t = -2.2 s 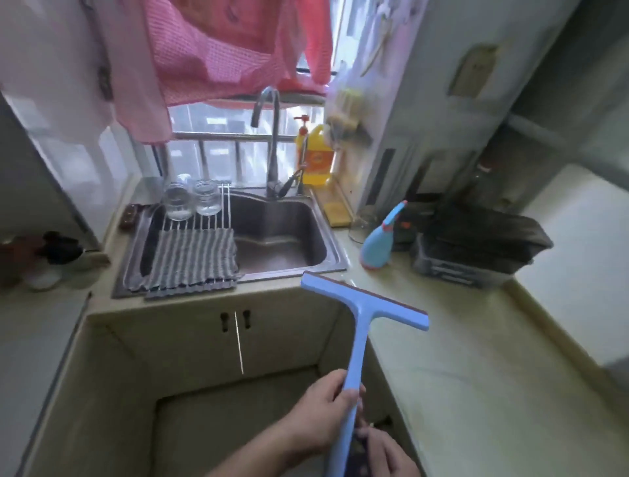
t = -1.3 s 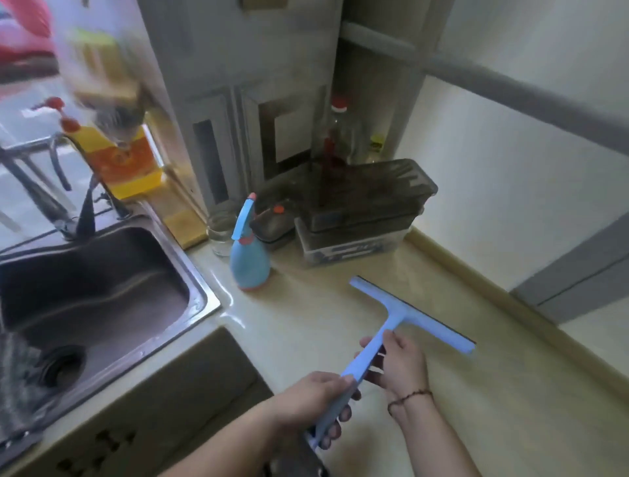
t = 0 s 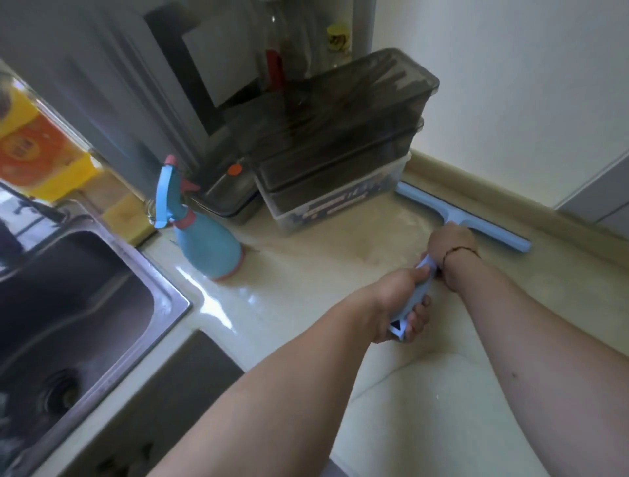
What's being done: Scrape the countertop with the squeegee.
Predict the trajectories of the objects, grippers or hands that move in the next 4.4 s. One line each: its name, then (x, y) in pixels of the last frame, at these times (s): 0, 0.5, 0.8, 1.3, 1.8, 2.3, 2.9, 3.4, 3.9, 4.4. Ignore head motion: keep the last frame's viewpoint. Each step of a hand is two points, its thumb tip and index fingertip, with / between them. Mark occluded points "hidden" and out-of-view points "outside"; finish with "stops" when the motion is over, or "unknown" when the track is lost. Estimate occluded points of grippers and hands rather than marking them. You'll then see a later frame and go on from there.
light blue squeegee: (444, 236) (359, 299) (306, 346) (268, 393) (267, 403) (425, 273) (488, 246) (441, 372) (417, 443) outside
left hand: (432, 268)/(423, 305) (330, 350)/(315, 395) (269, 405)/(249, 458) (218, 470)/outside (218, 476)/outside (399, 322)/(403, 354) (474, 284)/(481, 311) (417, 441)/outside outside outside
right hand: (428, 234)/(432, 241) (363, 297)/(368, 296) (317, 336)/(316, 337) (287, 371)/(277, 388) (286, 372)/(266, 400) (433, 257)/(420, 273) (490, 223)/(481, 240) (442, 343)/(430, 365) (423, 402)/(410, 427) (402, 462)/outside

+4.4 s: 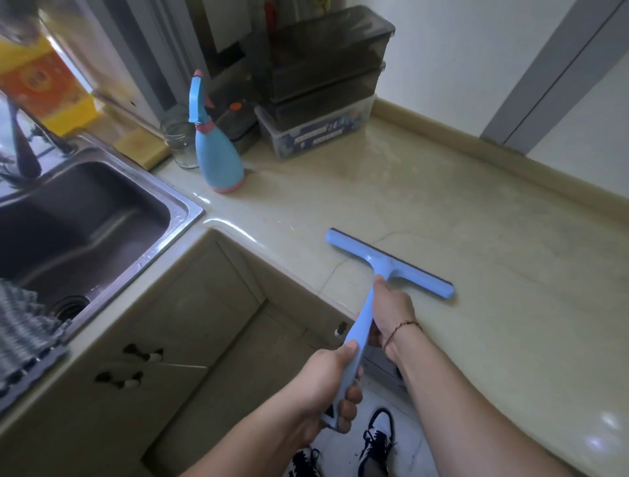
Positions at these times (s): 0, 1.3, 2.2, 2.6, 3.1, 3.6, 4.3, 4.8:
light blue squeegee: (372, 295) (358, 247) (287, 271) (484, 222) (518, 184) (498, 224) (462, 325) (454, 370)
left hand: (350, 344)/(355, 377) (332, 294)/(343, 325) (257, 315)/(261, 349) (468, 256)/(478, 276) (510, 212)/(520, 226) (489, 262)/(499, 280) (440, 385)/(453, 414) (430, 444)/outside
right hand: (377, 278)/(365, 299) (361, 239)/(348, 259) (294, 261)/(279, 279) (481, 214)/(469, 229) (509, 176)/(499, 189) (493, 212)/(484, 224) (460, 308)/(450, 319) (456, 353)/(446, 365)

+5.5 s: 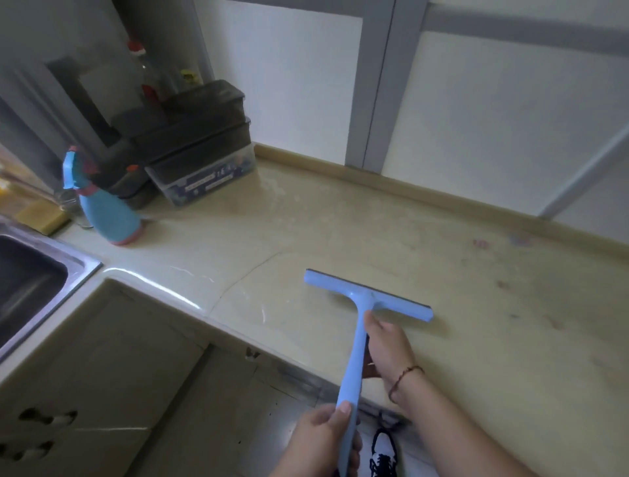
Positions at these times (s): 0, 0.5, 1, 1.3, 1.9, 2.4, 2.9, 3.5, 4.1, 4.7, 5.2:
light blue squeegee: (361, 332) (458, 227) (452, 236) (441, 286) (420, 375) (419, 401) (417, 419) (432, 428) (585, 277) (582, 272) (582, 370)
left hand: (352, 398)/(360, 430) (454, 259)/(467, 272) (454, 266)/(469, 278) (439, 329)/(456, 347) (409, 443)/(427, 476) outside outside outside (587, 314)/(614, 335) (596, 305)/(626, 327) (595, 437)/(626, 473)
right hand: (364, 313)/(358, 338) (452, 217)/(448, 231) (446, 228)/(440, 239) (434, 272)/(430, 285) (418, 352)/(411, 369) (417, 372)/(411, 387) (419, 395)/(412, 413) (430, 395)/(422, 420) (570, 265)/(568, 277) (565, 258)/(557, 269) (569, 353)/(550, 366)

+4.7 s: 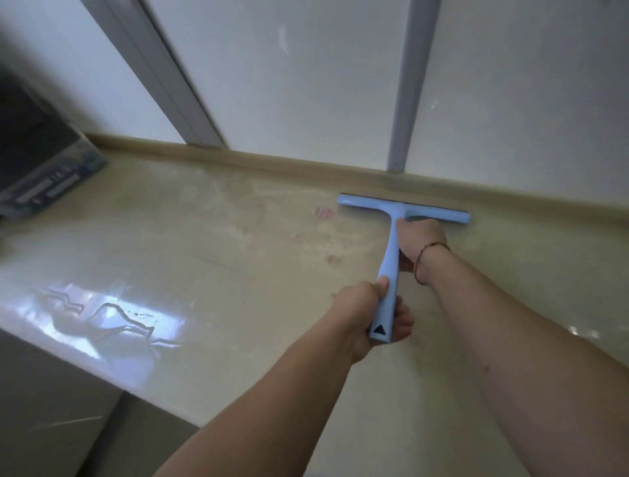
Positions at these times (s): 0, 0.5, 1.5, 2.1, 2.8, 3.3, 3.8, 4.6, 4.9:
light blue squeegee: (394, 238) (346, 363) outside (284, 455) outside (495, 369) (523, 249) (519, 441) outside
left hand: (386, 280)/(404, 307) (327, 443)/outside outside outside outside (495, 466)/outside (536, 298)/(556, 331) outside outside
right hand: (394, 221)/(396, 233) (351, 340)/(344, 354) (326, 462)/outside (301, 407)/(293, 421) (301, 454)/outside (498, 335)/(478, 357) (519, 228)/(504, 247) (514, 417)/(502, 428) outside

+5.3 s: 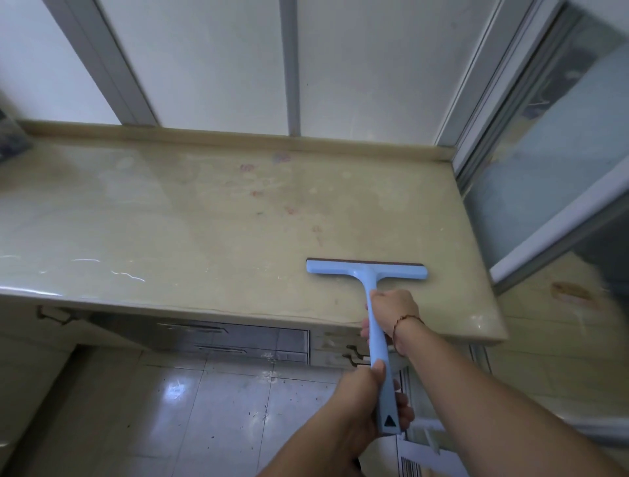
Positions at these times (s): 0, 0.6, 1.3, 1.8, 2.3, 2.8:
light blue squeegee: (371, 303) (372, 318) (330, 268) (336, 292) (412, 196) (420, 164)
left hand: (384, 364)/(402, 393) (385, 384)/(404, 418) (330, 308)/(343, 332) (343, 346)/(357, 372) (422, 225)/(432, 245) (434, 182)/(442, 191)
right hand: (372, 296)/(368, 310) (374, 312)/(367, 328) (333, 254)/(331, 266) (338, 282)/(333, 298) (412, 194)/(407, 206) (417, 163)/(415, 178)

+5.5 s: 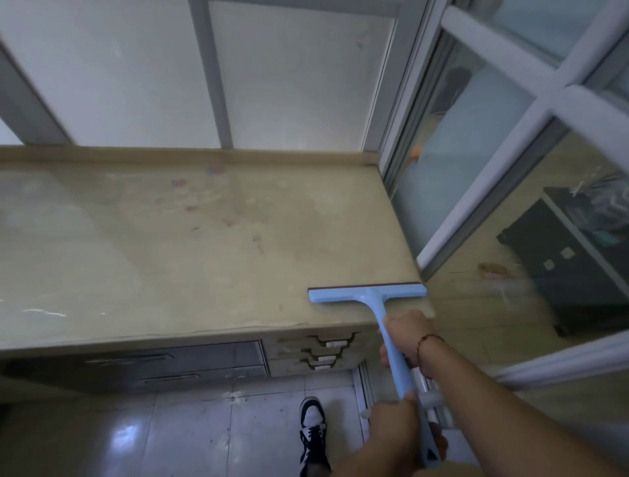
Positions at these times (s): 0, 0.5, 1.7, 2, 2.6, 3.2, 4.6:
light blue squeegee: (382, 324) (287, 275) (249, 282) (218, 288) (213, 322) (151, 310) outside
left hand: (428, 393)/(429, 414) (293, 323)/(306, 341) (255, 331)/(268, 351) (213, 335)/(227, 356) (202, 382)/(216, 405) (135, 362)/(154, 380) outside
right hand: (385, 324)/(383, 339) (291, 266)/(287, 281) (256, 270)/(250, 286) (224, 276)/(226, 287) (223, 309)/(218, 326) (161, 293)/(164, 308) outside

